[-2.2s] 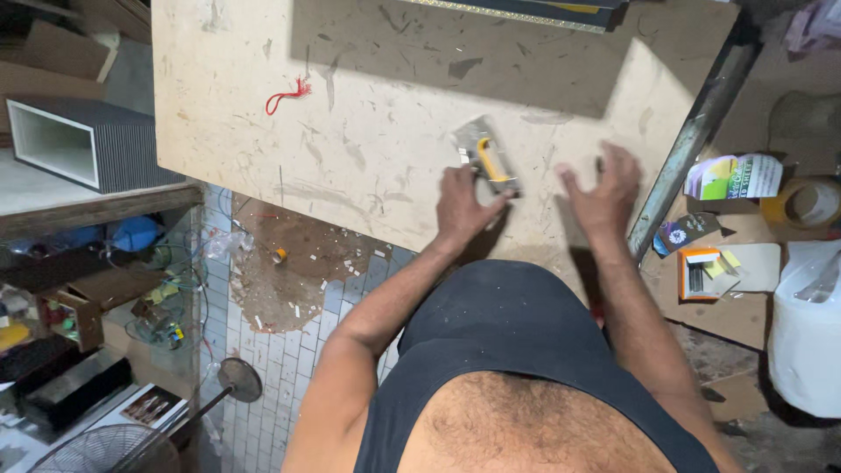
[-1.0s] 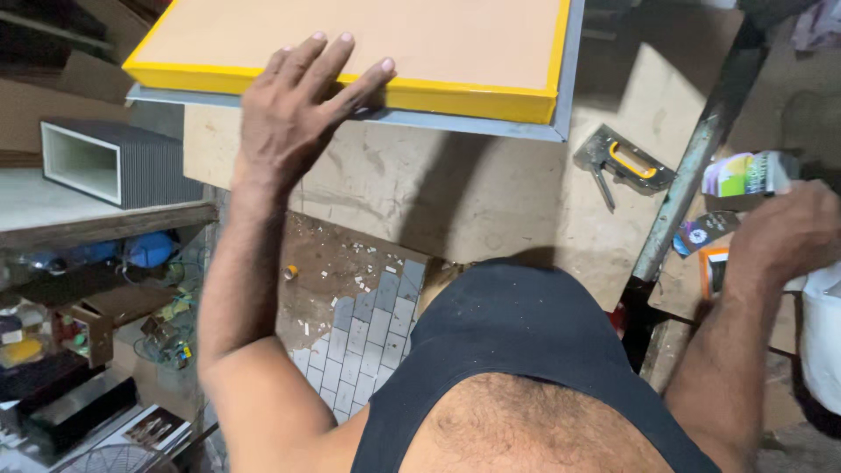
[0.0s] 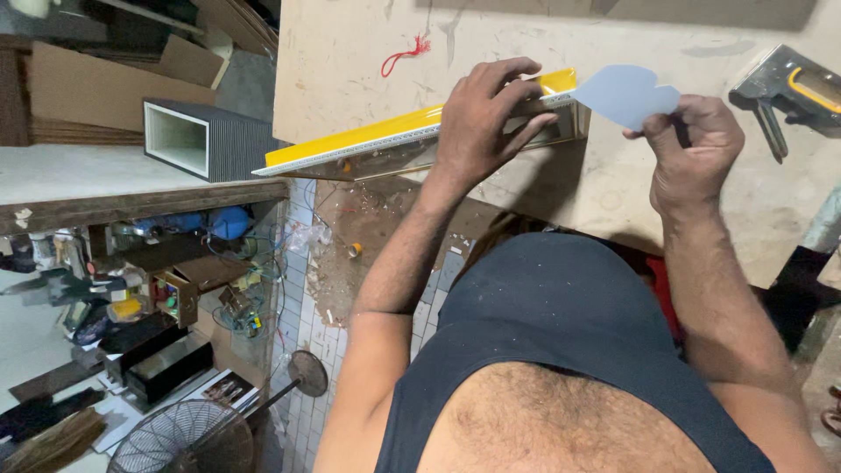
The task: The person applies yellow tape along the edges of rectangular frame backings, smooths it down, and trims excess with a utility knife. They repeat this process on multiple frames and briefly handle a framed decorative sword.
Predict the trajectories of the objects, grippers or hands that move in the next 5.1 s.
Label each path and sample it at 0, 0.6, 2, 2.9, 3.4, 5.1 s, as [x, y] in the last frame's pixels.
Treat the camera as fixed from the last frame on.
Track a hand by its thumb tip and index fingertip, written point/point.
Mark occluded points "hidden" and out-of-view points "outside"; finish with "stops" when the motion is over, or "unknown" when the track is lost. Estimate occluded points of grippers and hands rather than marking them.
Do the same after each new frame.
staple gun with yellow handle: [796, 89] [796, 89] [796, 89] [796, 89] [655, 196] [646, 168]
picture frame with yellow-taped backing: [420, 137] [432, 134] [456, 158] [463, 134] [462, 137] [471, 130]
white paper corner protector: [627, 96] [570, 101] [598, 192] [606, 156] [606, 157] [596, 162]
left hand: [555, 121]/[537, 88] [550, 111]/[548, 79] [432, 196]/[432, 176] [596, 179]/[600, 148] [597, 178]/[598, 152] unknown
right hand: [649, 115]/[662, 111] [600, 102]/[613, 101] [599, 193]/[606, 190] [676, 151]/[702, 124] [647, 206]/[677, 210] [645, 198]/[661, 187]

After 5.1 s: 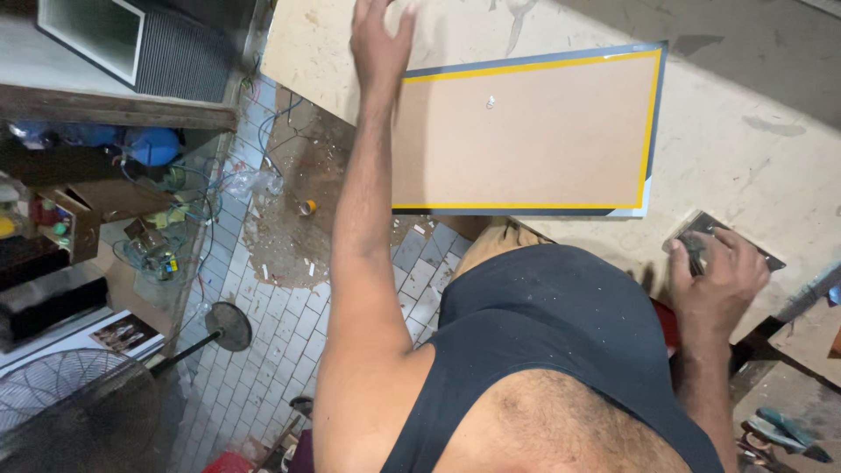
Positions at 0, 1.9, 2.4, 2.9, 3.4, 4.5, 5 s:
staple gun with yellow handle: [716, 244] outside outside outside outside [704, 242] [658, 240]
picture frame with yellow-taped backing: [513, 137] [587, 176] [577, 190] [534, 220] [552, 309] [516, 173] [519, 179]
white paper corner protector: [636, 208] hidden hidden hidden [722, 246] hidden hidden
white paper corner protector: hidden hidden outside outside outside [634, 227] [637, 229]

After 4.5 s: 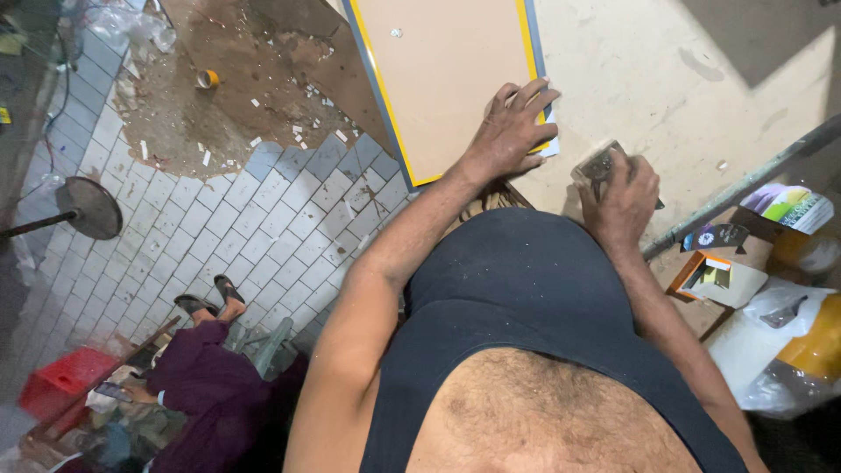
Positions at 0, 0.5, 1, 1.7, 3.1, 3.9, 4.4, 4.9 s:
staple gun with yellow handle: [607, 171] [568, 166] [569, 168] [639, 170] stops
picture frame with yellow-taped backing: [449, 66] [450, 75] [452, 67] [419, 11] outside outside outside outside
white paper corner protector: [551, 142] [553, 145] [552, 143] hidden hidden hidden hidden outside
white paper corner protector: hidden hidden hidden hidden [663, 76] [655, 92] [576, 157] [566, 110]
left hand: [542, 161]/[546, 137] [537, 160]/[543, 140] [541, 161]/[549, 126] [421, 71]/[396, 65] [662, 77]/[707, 17] [626, 103]/[670, 66] [413, 14]/outside [437, 91]/[485, 50]
right hand: [575, 188]/[599, 160] [559, 176]/[582, 182] [553, 171]/[580, 180] [543, 157]/[554, 111] [647, 100]/[665, 103] [624, 99]/[664, 97] [571, 158]/[600, 157] [564, 129]/[560, 124]

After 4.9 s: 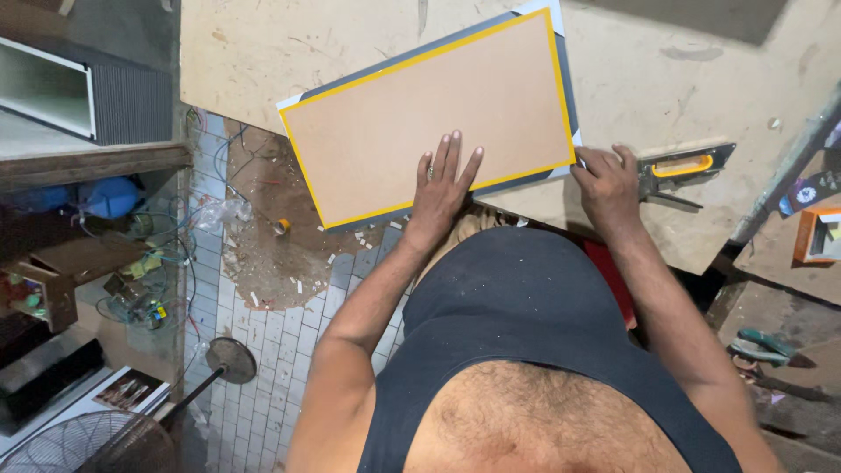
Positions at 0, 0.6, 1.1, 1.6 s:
staple gun with yellow handle: [681, 169] [671, 174] [593, 185] [594, 181]
white paper corner protector: [548, 11] [558, 28] [557, 31] [554, 17]
left hand: [456, 191]/[479, 149] [563, 181]/[573, 154] stops
right hand: [580, 173]/[575, 171] [624, 207]/[661, 165] [584, 196]/[608, 201] [573, 182]/[599, 192]

